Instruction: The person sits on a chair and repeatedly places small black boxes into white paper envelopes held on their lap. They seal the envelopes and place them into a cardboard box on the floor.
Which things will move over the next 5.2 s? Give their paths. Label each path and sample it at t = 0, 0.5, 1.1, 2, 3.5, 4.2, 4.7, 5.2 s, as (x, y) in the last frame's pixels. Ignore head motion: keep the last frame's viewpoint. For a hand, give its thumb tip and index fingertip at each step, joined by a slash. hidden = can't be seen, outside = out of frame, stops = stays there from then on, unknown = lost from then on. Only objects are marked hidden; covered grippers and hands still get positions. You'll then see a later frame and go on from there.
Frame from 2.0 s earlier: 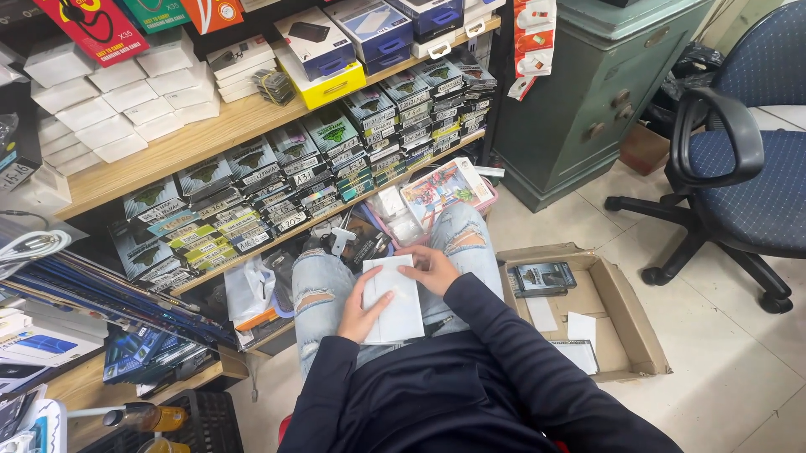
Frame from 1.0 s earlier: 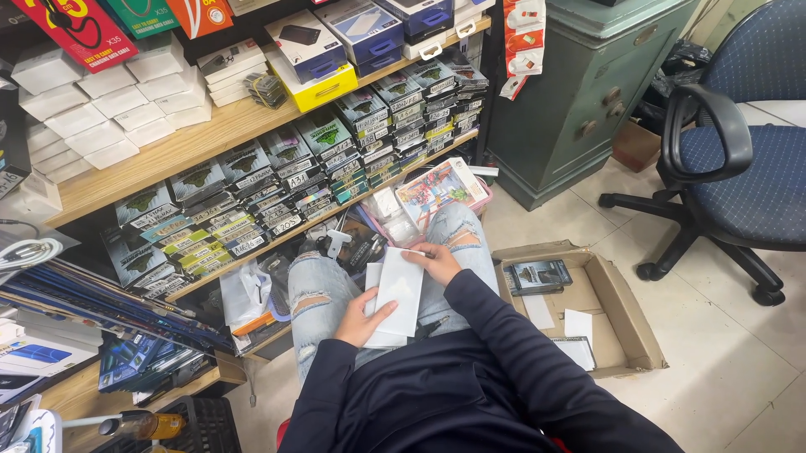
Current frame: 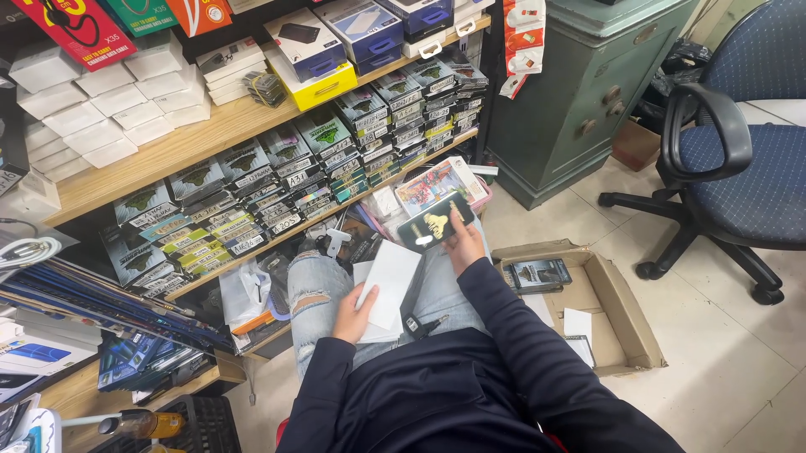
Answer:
white paper envelope: (388, 284) (386, 292) (387, 299) (372, 292) (388, 301) stops
black screen protector with gold logo: (436, 223) (404, 255) (392, 259) (369, 251) (393, 257) stops
left hand: (379, 284)/(380, 280) (377, 284)/(379, 279) (380, 284)/(382, 279) (358, 282)/(358, 276) (378, 287)/(380, 279) stops
right hand: (451, 214)/(445, 221) (405, 240)/(408, 246) (402, 250)/(414, 215) (379, 292)/(364, 285) (388, 263)/(375, 260) (381, 271)/(368, 252) (387, 258)/(376, 256) (396, 248)/(391, 222)

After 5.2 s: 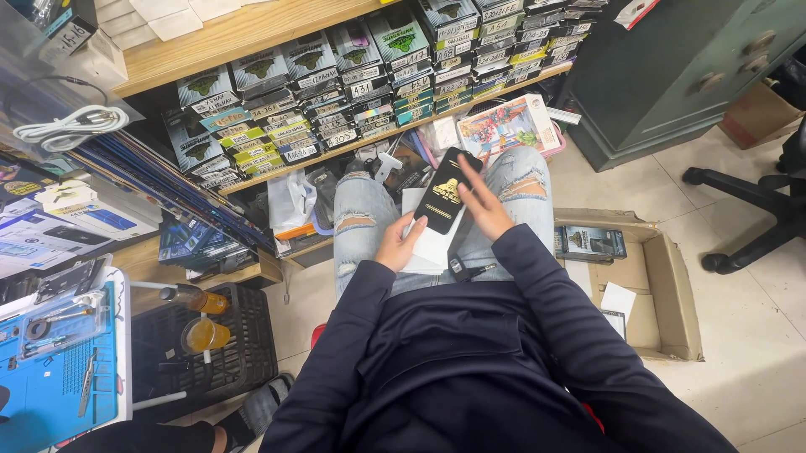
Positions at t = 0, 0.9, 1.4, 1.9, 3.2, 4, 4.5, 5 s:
white paper envelope: (435, 237) (436, 236) (433, 237) (421, 226) (435, 236) (437, 240) (430, 230) (437, 240)
black screen protector with gold logo: (448, 190) (450, 190) (447, 189) (425, 177) (448, 187) (451, 192) (436, 180) (451, 191)
left hand: (430, 218)/(432, 213) (430, 218)/(433, 211) (429, 216)/(431, 211) (411, 209)/(416, 204) (427, 218)/(433, 212) (434, 219)/(439, 219) (422, 212)/(426, 206) (436, 220)/(437, 213)
right hand: (459, 184)/(458, 154) (481, 173)/(484, 146) (462, 185)/(457, 155) (433, 224)/(419, 218) (436, 214)/(421, 212) (454, 191)/(450, 162) (437, 218)/(423, 213) (468, 181)/(483, 146)

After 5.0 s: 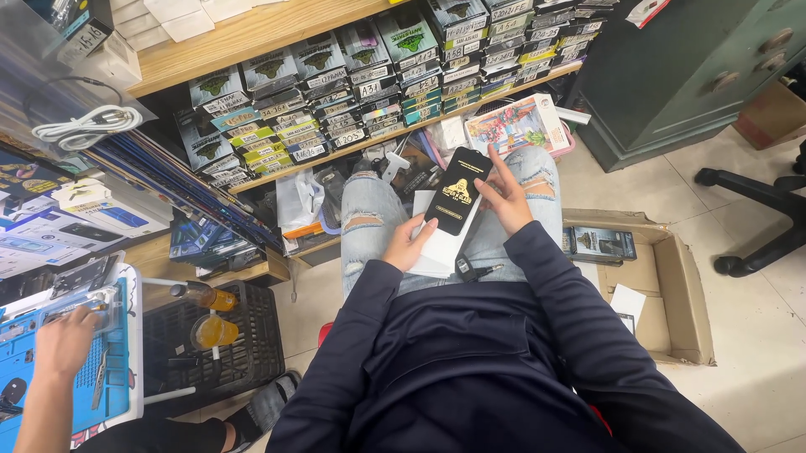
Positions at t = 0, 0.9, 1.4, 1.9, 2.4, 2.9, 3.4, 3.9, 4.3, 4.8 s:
white paper envelope: (443, 240) (437, 245) (441, 244) (440, 242) (440, 245) (439, 237) (437, 233) (434, 233) (441, 220) (621, 201)
black screen protector with gold logo: (458, 191) (460, 196) (486, 164) (467, 180) (456, 195) (458, 186) hidden hidden hidden hidden
stack of white paper envelopes: (427, 252) (427, 252) (427, 252) (427, 252) (427, 252) (427, 252) (427, 252) (427, 252) (427, 252) (438, 230)
left hand: (442, 220)/(444, 214) (432, 213)/(435, 213) (440, 220)/(436, 229) (434, 213)/(436, 220) (437, 216)/(439, 220) (443, 214)/(436, 216) (435, 213)/(425, 215) (433, 216)/(430, 216) (435, 214)/(435, 213) (428, 214)/(439, 219)
right hand: (475, 181)/(490, 147) (475, 185)/(479, 181) (506, 166)/(515, 164) (486, 176)/(493, 164) (469, 188)/(477, 157) (471, 190)/(479, 158) (455, 206)/(459, 177) (450, 221)/(448, 193) (452, 211)/(454, 189) (626, 209)/(640, 205)

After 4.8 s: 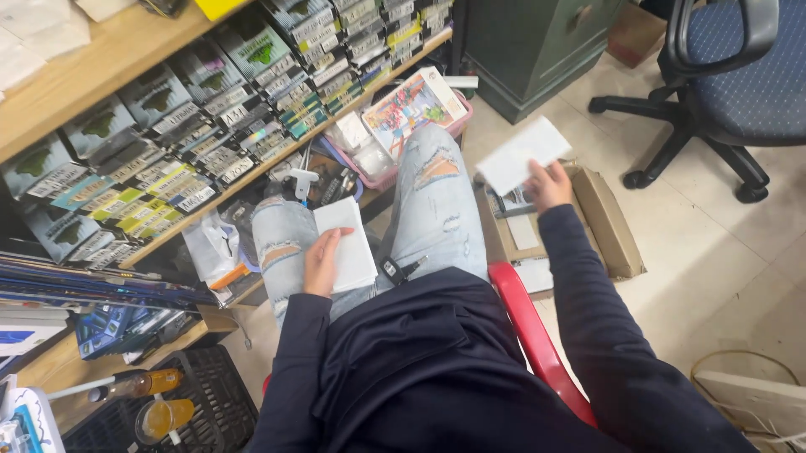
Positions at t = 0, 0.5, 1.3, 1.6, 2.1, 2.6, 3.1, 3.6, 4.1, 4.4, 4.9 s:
white paper envelope: (523, 156) (554, 271) (531, 273) hidden hidden hidden hidden hidden hidden hidden hidden
white paper envelope: (345, 244) (345, 246) (344, 246) (346, 245) (356, 248) (358, 240) (365, 240) (362, 238) (358, 229) (344, 224) (361, 256)
black screen protector with gold logo: hidden hidden hidden hidden hidden hidden hidden (373, 181) (399, 164) (399, 162) (369, 207)
stack of white paper envelopes: (348, 248) (349, 248) (345, 249) (342, 251) (333, 268) (328, 271) (332, 271) (331, 286) stops
left hand: (338, 230)/(352, 231) (340, 232)/(353, 231) (341, 240)/(348, 229) (346, 242)/(346, 227) (354, 243)/(335, 217) (361, 243)/(350, 231) (363, 247)/(351, 234) (362, 243)/(348, 232) (345, 233)/(350, 240) (334, 230)/(341, 233) (353, 236)/(359, 237)
right hand: (529, 162)/(540, 154) (555, 274)/(558, 272) (540, 243)/(545, 244) (478, 150)/(481, 146) (361, 206)/(362, 198) (373, 188)/(369, 183) (374, 189)/(375, 196) (373, 181)/(373, 183) (425, 141)/(418, 145) (426, 141)/(420, 144) (382, 174)/(380, 175)

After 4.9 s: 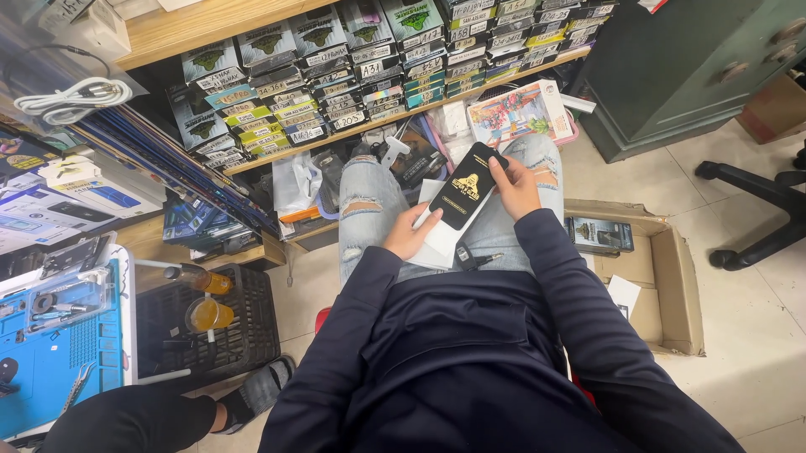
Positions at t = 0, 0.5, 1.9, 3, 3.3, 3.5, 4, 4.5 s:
black screen protector with gold logo: (467, 186) (453, 174) (460, 177) (465, 183) (463, 181) (457, 173) (448, 168) (459, 177)
left hand: (445, 208)/(447, 211) (434, 199)/(435, 200) (438, 204)/(440, 203) (436, 207)/(439, 211) (434, 206)/(438, 208) (435, 201)/(438, 207) (427, 199)/(434, 201) (436, 205)/(438, 206)
right hand: (489, 160)/(486, 161) (462, 174)/(459, 142) (472, 169)/(470, 140) (487, 158)/(480, 138) (476, 166)/(476, 139) (453, 189)/(446, 163) (445, 204)/(430, 197) (485, 161)/(484, 136)

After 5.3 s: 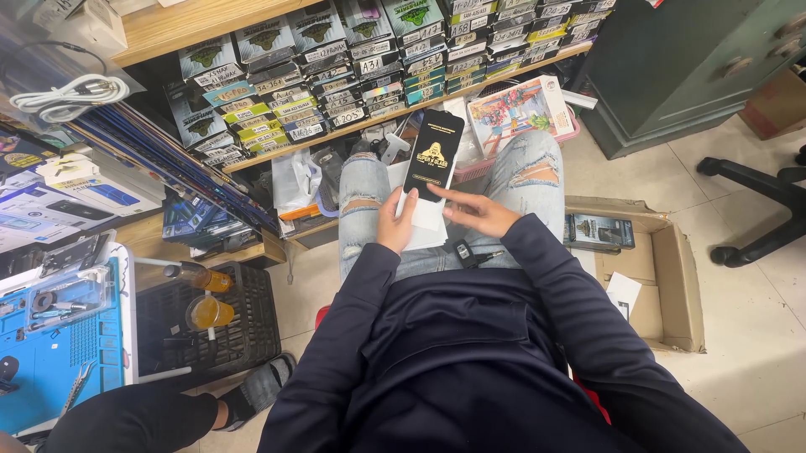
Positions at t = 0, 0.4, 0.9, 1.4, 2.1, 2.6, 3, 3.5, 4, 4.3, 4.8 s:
white paper envelope: (427, 208) (427, 206) (440, 220) (437, 218) (439, 221) (442, 227) (437, 223) (439, 223) (442, 227) (442, 226) (437, 235)
black screen protector with gold logo: (433, 156) (432, 154) (457, 170) (453, 166) (460, 171) (466, 181) (456, 171) (459, 172) (465, 175) (464, 175) (454, 190)
left hand: (419, 189)/(419, 186) (416, 189)/(415, 186) (432, 198)/(434, 200) (433, 197)/(439, 200) (432, 198)/(436, 204) (433, 204)/(435, 208) (429, 202)/(434, 204) (433, 199)/(435, 198) (428, 204)/(431, 203) (443, 203)/(444, 200) (429, 194)/(436, 191)
right hand: (444, 210)/(431, 189) (448, 209)/(431, 199) (491, 159)/(491, 132) (449, 190)/(444, 157) (461, 177)/(449, 163) (474, 164)/(479, 132) (433, 208)/(428, 173) (451, 196)/(435, 184) (479, 162)/(504, 121) (475, 168)/(477, 154) (462, 181)/(461, 172)

